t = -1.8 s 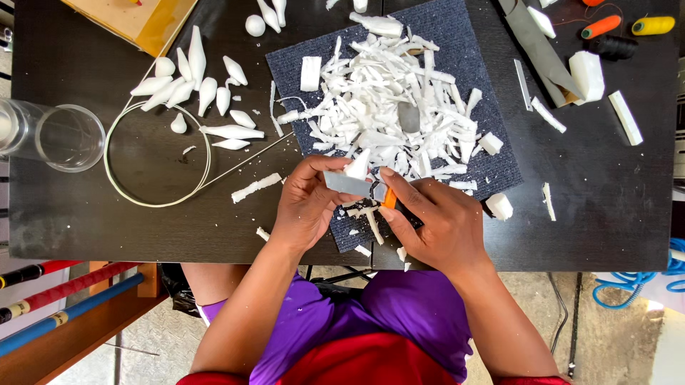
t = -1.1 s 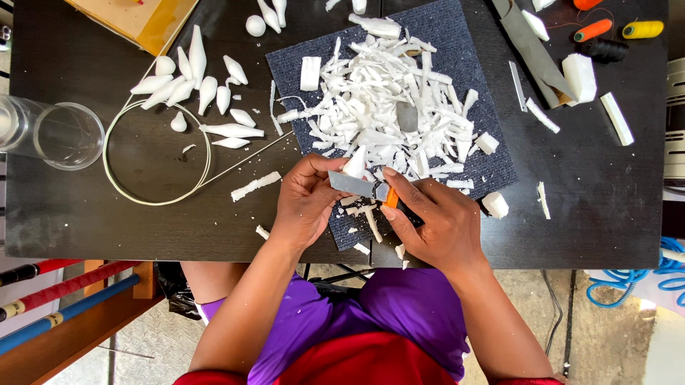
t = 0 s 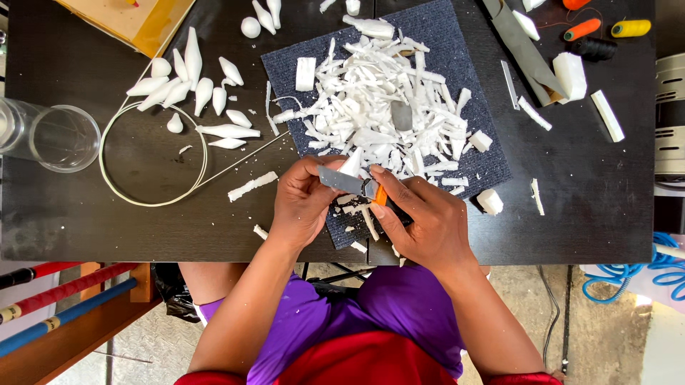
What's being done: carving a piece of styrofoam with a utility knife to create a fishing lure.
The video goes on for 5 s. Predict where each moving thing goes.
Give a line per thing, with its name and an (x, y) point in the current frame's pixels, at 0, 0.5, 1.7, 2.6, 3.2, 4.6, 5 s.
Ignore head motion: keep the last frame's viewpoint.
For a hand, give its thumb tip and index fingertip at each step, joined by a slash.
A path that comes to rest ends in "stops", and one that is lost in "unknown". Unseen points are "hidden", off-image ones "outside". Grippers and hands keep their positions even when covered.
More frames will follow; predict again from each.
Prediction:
black and orange utility knife: (383, 195) (396, 199) (396, 185) (408, 198) (389, 195) (452, 141) (454, 149)
tapered white styrofoam lure piece: (350, 167) (345, 164) (346, 181) (349, 168) (353, 167) (346, 138) (359, 137)
left hand: (342, 184)/(334, 173) (337, 180)/(332, 169) (342, 183)/(335, 176) (333, 176)/(337, 162) (340, 184)/(339, 169) (337, 143)/(346, 116) (351, 142)/(354, 119)
right hand: (379, 204)/(374, 170) (392, 209)/(388, 175) (393, 196)/(390, 164) (401, 210)/(398, 177) (385, 205)/(381, 173) (447, 151)/(461, 116) (381, 154)/(377, 125)

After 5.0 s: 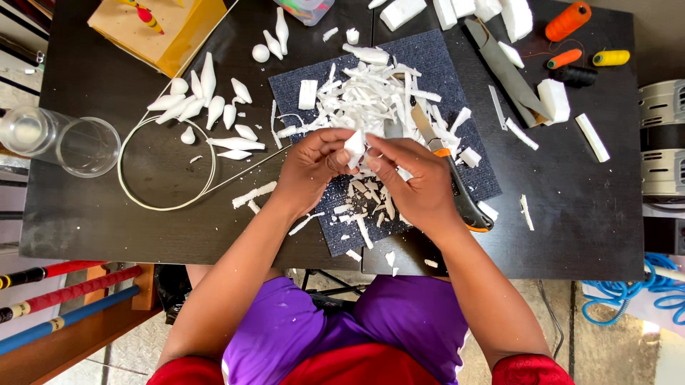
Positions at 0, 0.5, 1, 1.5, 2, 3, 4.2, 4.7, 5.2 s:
tapered white styrofoam lure piece: (354, 148) (360, 157) (356, 156) (356, 156) (344, 155) (352, 154) (341, 136) (342, 146) (345, 168)
left hand: (348, 153)/(351, 133) (357, 177)/(351, 151) (359, 176)/(349, 150) (355, 172)/(352, 142) (336, 167)/(349, 142) (345, 164)/(356, 142) (338, 153)/(342, 124) (347, 162)/(335, 134) (345, 182)/(334, 159)
right hand: (373, 162)/(369, 135) (374, 155)/(374, 153) (375, 165)/(371, 151) (389, 182)/(384, 165) (384, 217)/(381, 209) (335, 297)/(327, 311) (343, 287)/(331, 277) (406, 156)/(408, 152) (390, 131)/(401, 123)

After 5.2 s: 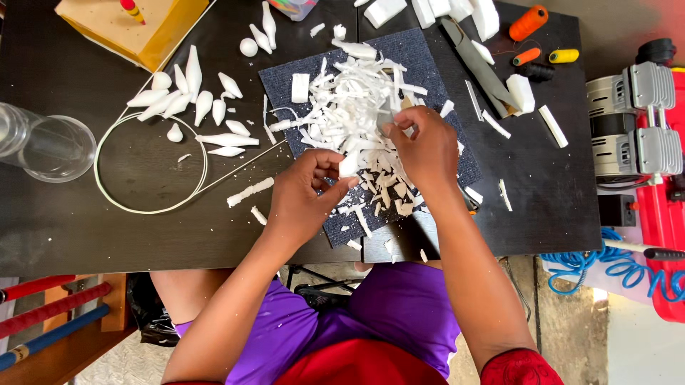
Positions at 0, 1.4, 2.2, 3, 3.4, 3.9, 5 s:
tapered white styrofoam lure piece: (349, 166) (334, 183) (331, 180) (327, 175) (328, 174) stops
small gray and brown sandpaper piece: (385, 121) (344, 170) (335, 165) (332, 161) (331, 157) (331, 160) (338, 154)
left hand: (350, 180)/(338, 158) (334, 187)/(332, 175) (334, 185)/(327, 176) (331, 180)/(324, 175) (330, 180)/(323, 178) (331, 177)/(324, 177) (332, 181)/(326, 183)
right hand: (387, 130)/(397, 121) (356, 189)/(341, 183) (348, 182)/(343, 181) (346, 170)/(338, 171) (346, 169)/(335, 167) (350, 171)/(337, 170) (357, 166)/(341, 154)

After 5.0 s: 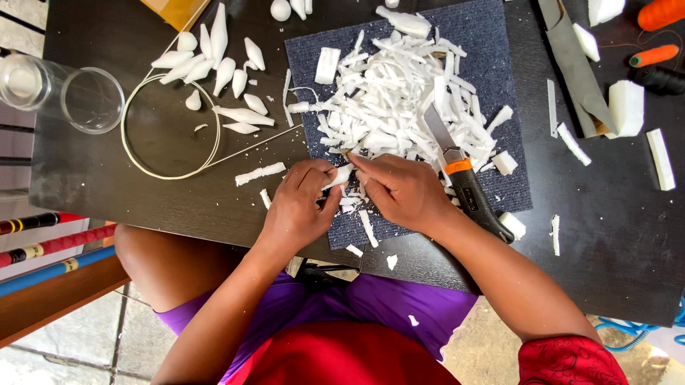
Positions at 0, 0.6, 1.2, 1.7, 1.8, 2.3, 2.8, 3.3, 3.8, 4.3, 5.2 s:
small gray and brown sandpaper piece: (347, 156) (340, 166) (340, 164) (340, 155) (337, 162) (336, 168) (351, 145) (336, 159) (341, 155) (344, 155) (353, 149)
left hand: (339, 182)/(330, 184) (337, 180)/(327, 182) (337, 179)/(329, 178) (335, 178)/(328, 180) (334, 179)/(328, 181) (335, 178)/(328, 181) (337, 176)/(330, 162) (345, 180)/(333, 167) (347, 182)/(333, 173) (347, 182)/(332, 175) (340, 177)/(332, 164)
right hand: (365, 173)/(349, 157) (359, 181)/(347, 178) (355, 178)/(345, 176) (352, 171)/(345, 169) (352, 174)/(346, 174) (355, 177)/(346, 181) (369, 160)/(358, 149) (356, 169)/(345, 167) (358, 172)/(353, 172) (361, 172)/(355, 173) (366, 162)/(357, 158)

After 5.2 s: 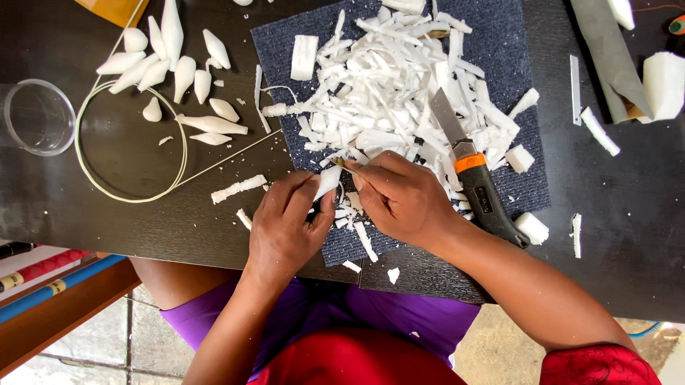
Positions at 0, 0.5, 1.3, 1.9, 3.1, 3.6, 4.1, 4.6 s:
right hand: (356, 177)/(346, 171) (359, 178)/(348, 165) (351, 190)/(347, 177) (357, 191)/(347, 181) (354, 191)/(345, 182) (357, 184)/(342, 171) (348, 193)/(339, 184) (349, 191)/(347, 187)

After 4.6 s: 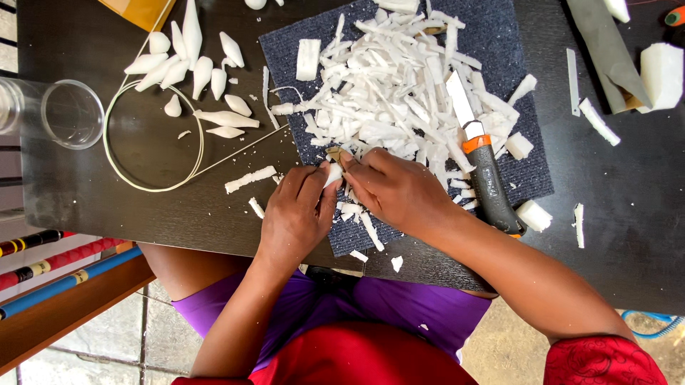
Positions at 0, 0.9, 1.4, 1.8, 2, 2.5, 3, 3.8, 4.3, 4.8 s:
left hand: (335, 182)/(328, 171) (333, 180)/(327, 170) (333, 180)/(325, 169) (334, 184)/(330, 172) (335, 185)/(330, 180) (336, 187)/(330, 194) (334, 188)/(328, 197) (333, 187)/(330, 197) (334, 188)/(332, 195) (333, 187)/(325, 190)
right hand: (352, 179)/(351, 176) (355, 181)/(351, 175) (355, 174)/(355, 171) (362, 164)/(358, 173) (359, 169)/(354, 173) (352, 176)/(350, 172) (355, 182)/(350, 179) (356, 178)/(350, 181) (352, 177)/(349, 180) (347, 181)/(341, 181)

